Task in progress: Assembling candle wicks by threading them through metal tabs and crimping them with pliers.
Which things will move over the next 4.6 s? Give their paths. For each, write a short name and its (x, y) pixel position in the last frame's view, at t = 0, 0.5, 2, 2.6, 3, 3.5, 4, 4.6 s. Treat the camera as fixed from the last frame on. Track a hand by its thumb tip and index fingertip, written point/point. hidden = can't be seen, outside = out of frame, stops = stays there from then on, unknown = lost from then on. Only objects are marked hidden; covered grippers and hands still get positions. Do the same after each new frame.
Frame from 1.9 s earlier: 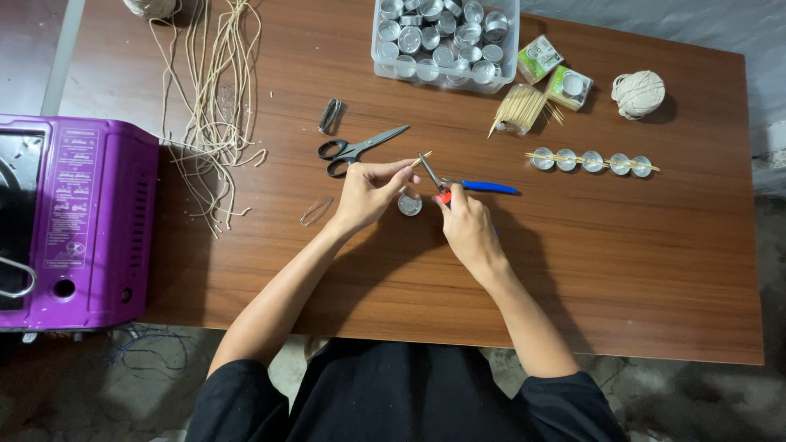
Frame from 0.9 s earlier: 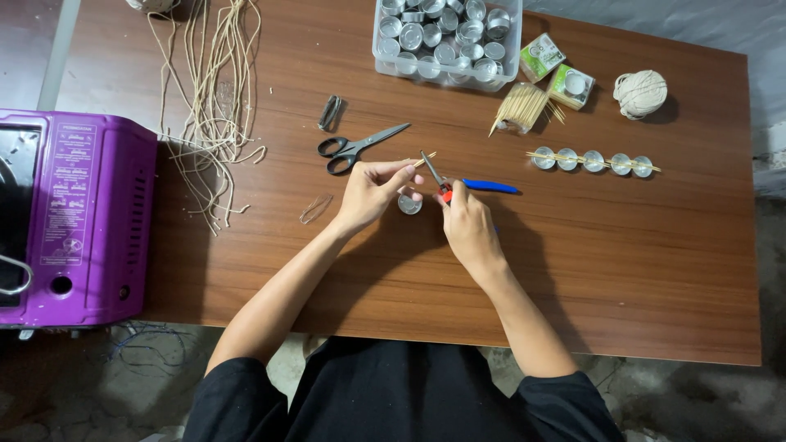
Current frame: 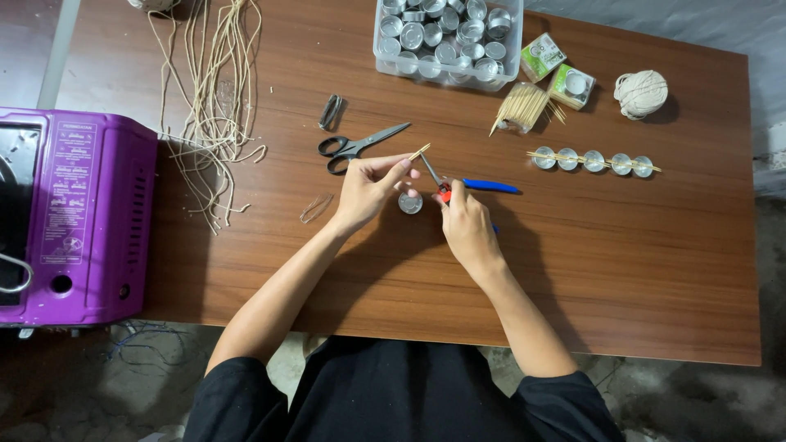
left hand: (408, 164)/(416, 150) (410, 166)/(419, 150) (408, 166)/(416, 146) (408, 167)/(422, 152) (410, 167)/(422, 152) (418, 163)/(416, 158) (414, 164)/(412, 168) (410, 163)/(408, 171)

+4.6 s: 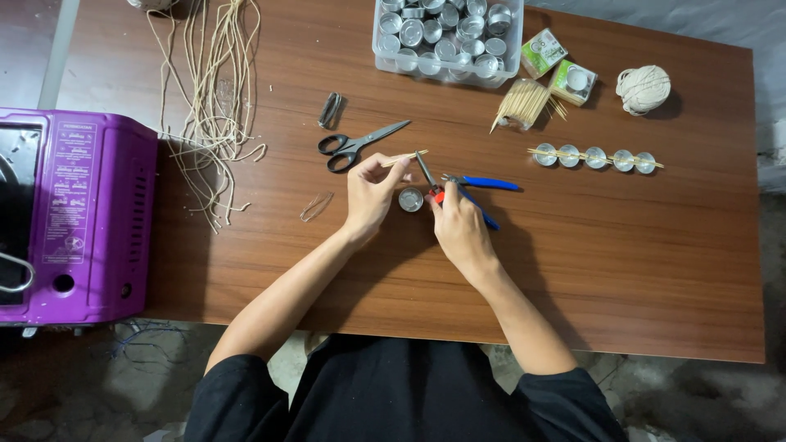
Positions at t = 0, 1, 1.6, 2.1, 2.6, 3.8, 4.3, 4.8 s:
red and black needle-nose pliers: (437, 193) (455, 183) (410, 204) (264, 203) (267, 211) stops
bound pair of toothpicks: (408, 157) (365, 220) (367, 217) (367, 217) (371, 225) (393, 139) (391, 157) (398, 161)
short piece of wick string: hidden (389, 165) (389, 165) (389, 165) (389, 165) (396, 162) (408, 160) (421, 157)
left hand: (410, 160)/(408, 168) (362, 222)/(353, 216) (430, 254)/(415, 207) (285, 241)/(255, 206) (282, 247)/(245, 209) (397, 146)/(397, 138) (395, 163)/(396, 156) (398, 168)/(397, 160)
right hand: (426, 200)/(442, 195) (449, 181)/(433, 179) (404, 213)/(397, 202) (376, 241)/(373, 223) (380, 231)/(377, 230) (412, 168)/(408, 156) (418, 162)/(416, 155) (434, 165)/(431, 158)

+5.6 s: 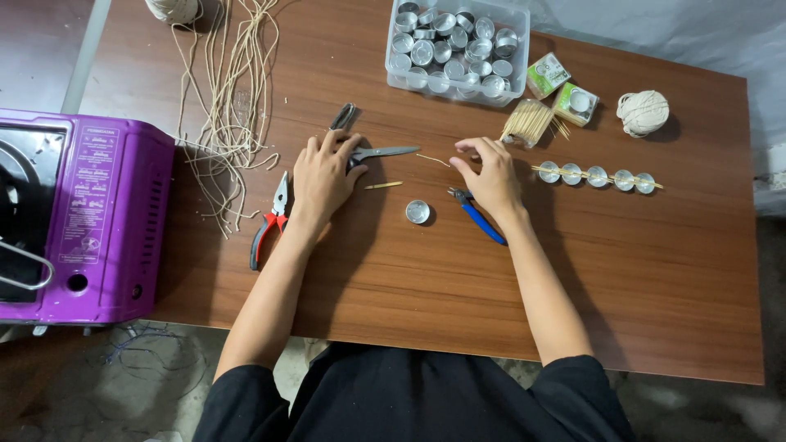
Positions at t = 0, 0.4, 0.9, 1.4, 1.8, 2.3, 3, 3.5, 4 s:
black-handled scissors: (368, 152) (374, 157) (457, 158) (521, 174) (496, 190) (474, 191) (472, 187) (471, 186) (483, 182)
short piece of wick string: (434, 158) (434, 158) (437, 159) (441, 160) (451, 147) (466, 159) (460, 159) (456, 158) hidden
left hand: (363, 169)/(357, 139) (366, 161)/(354, 151) (453, 161)/(452, 160) (433, 163)/(432, 147) (443, 150)/(441, 147) (457, 161)/(442, 145) (453, 161)/(438, 140) (453, 161)/(437, 139) (438, 144)/(425, 125)
right hand: (454, 159)/(457, 149) (467, 163)/(469, 155) (434, 195)/(439, 167) (490, 187)/(494, 167) (489, 202)/(468, 195) (456, 210)/(451, 199) (455, 204)/(451, 194) (456, 203)/(449, 194) (465, 200)/(461, 184)

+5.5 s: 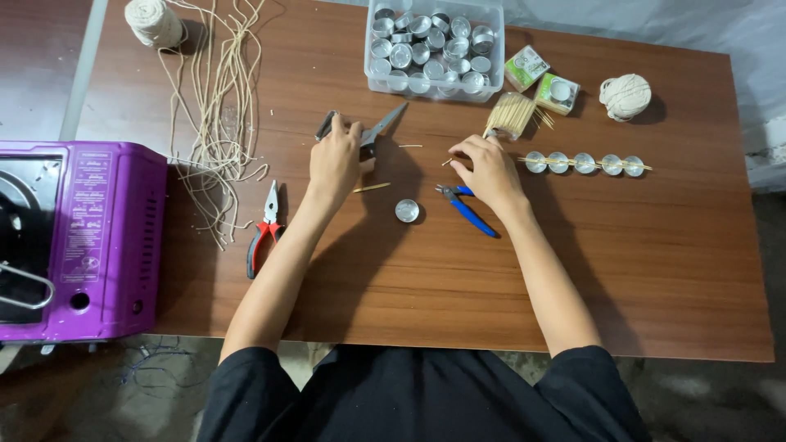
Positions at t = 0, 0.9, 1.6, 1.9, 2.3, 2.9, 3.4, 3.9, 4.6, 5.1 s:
bound pair of toothpicks: (372, 188) (387, 182) (418, 193) (421, 195) (421, 193) (421, 188) stops
tiny snippet of wick string: (447, 162) (439, 188) (431, 195) (430, 199) (429, 199) hidden hidden hidden hidden hidden
left hand: (371, 165)/(358, 134) (384, 187)/(378, 180) (416, 204)/(412, 193) (418, 206)/(414, 194) (419, 206)/(416, 195) (412, 194)/(417, 184) (414, 199)/(415, 186) (416, 199)/(413, 186) (421, 199)/(417, 189) (415, 201)/(406, 192)
right hand: (455, 165)/(452, 153) (441, 195)/(444, 178) (432, 199)/(430, 186) (432, 200)/(434, 187) (431, 198)/(430, 194) (433, 192)/(432, 190) (426, 191)/(426, 190) (423, 189)/(426, 187) (426, 192)/(428, 191) (422, 195)/(424, 193)

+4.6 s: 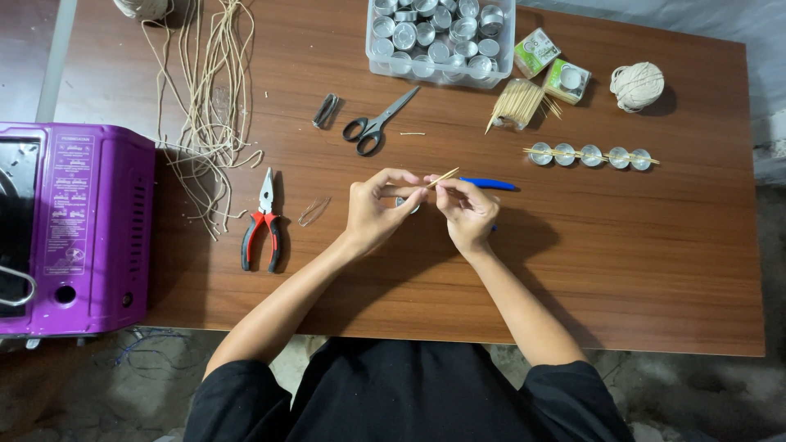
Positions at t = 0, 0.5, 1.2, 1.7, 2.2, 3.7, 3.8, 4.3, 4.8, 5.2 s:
bound pair of toothpicks: (436, 182) (436, 182) (430, 191) (419, 217) (413, 221) (421, 195) (421, 196) (418, 190) stops
tiny snippet of wick string: hidden hidden (432, 195) (420, 218) (417, 222) (422, 193) (422, 196) (419, 190) (424, 190) hidden
left hand: (426, 192)/(422, 181) (420, 193)/(410, 184) (426, 196)/(427, 185) (419, 214)/(422, 216) (417, 218)/(419, 226) (413, 195)/(414, 191) (417, 198)/(418, 194) (412, 192)/(412, 187) (417, 191)/(417, 185) (417, 187)/(417, 179)
right hand: (431, 184)/(433, 182) (427, 187)/(429, 185) (440, 188)/(438, 190) (428, 212)/(425, 212) (424, 220)/(423, 218) (427, 196)/(425, 199) (428, 200)/(424, 204) (423, 197)/(424, 191) (429, 192)/(427, 189) (427, 191)/(424, 187)

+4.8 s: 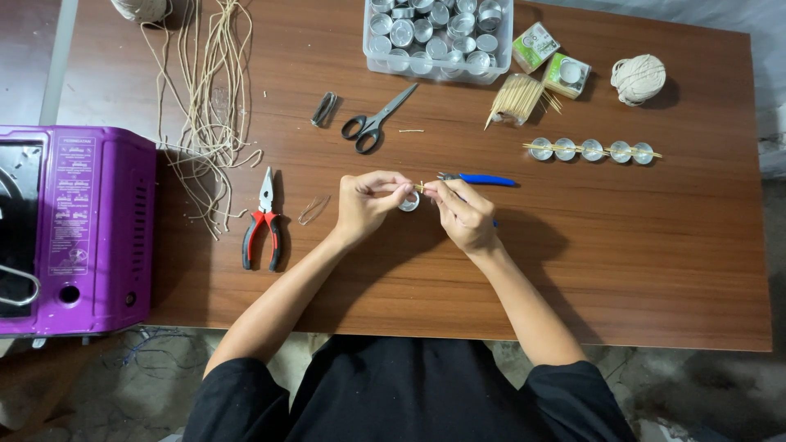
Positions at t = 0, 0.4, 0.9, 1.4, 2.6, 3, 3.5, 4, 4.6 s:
bound pair of toothpicks: (421, 187) (419, 184) (420, 184) (419, 184) (409, 191) (406, 196) stops
tiny snippet of wick string: (422, 187) hidden hidden hidden (409, 191) (406, 196) stops
left hand: (415, 188)/(415, 183) (415, 185)/(415, 176) (418, 187)/(414, 169) (418, 190)/(412, 180) (398, 193)/(397, 189) (393, 200)/(390, 186) (396, 202)/(386, 185) (393, 201)/(377, 181) (393, 200)/(378, 184)
right hand: (427, 189)/(425, 186) (426, 188)/(422, 184) (427, 185)/(420, 183) (422, 187)/(417, 178) (418, 193)/(414, 192) (421, 197)/(416, 197) stops

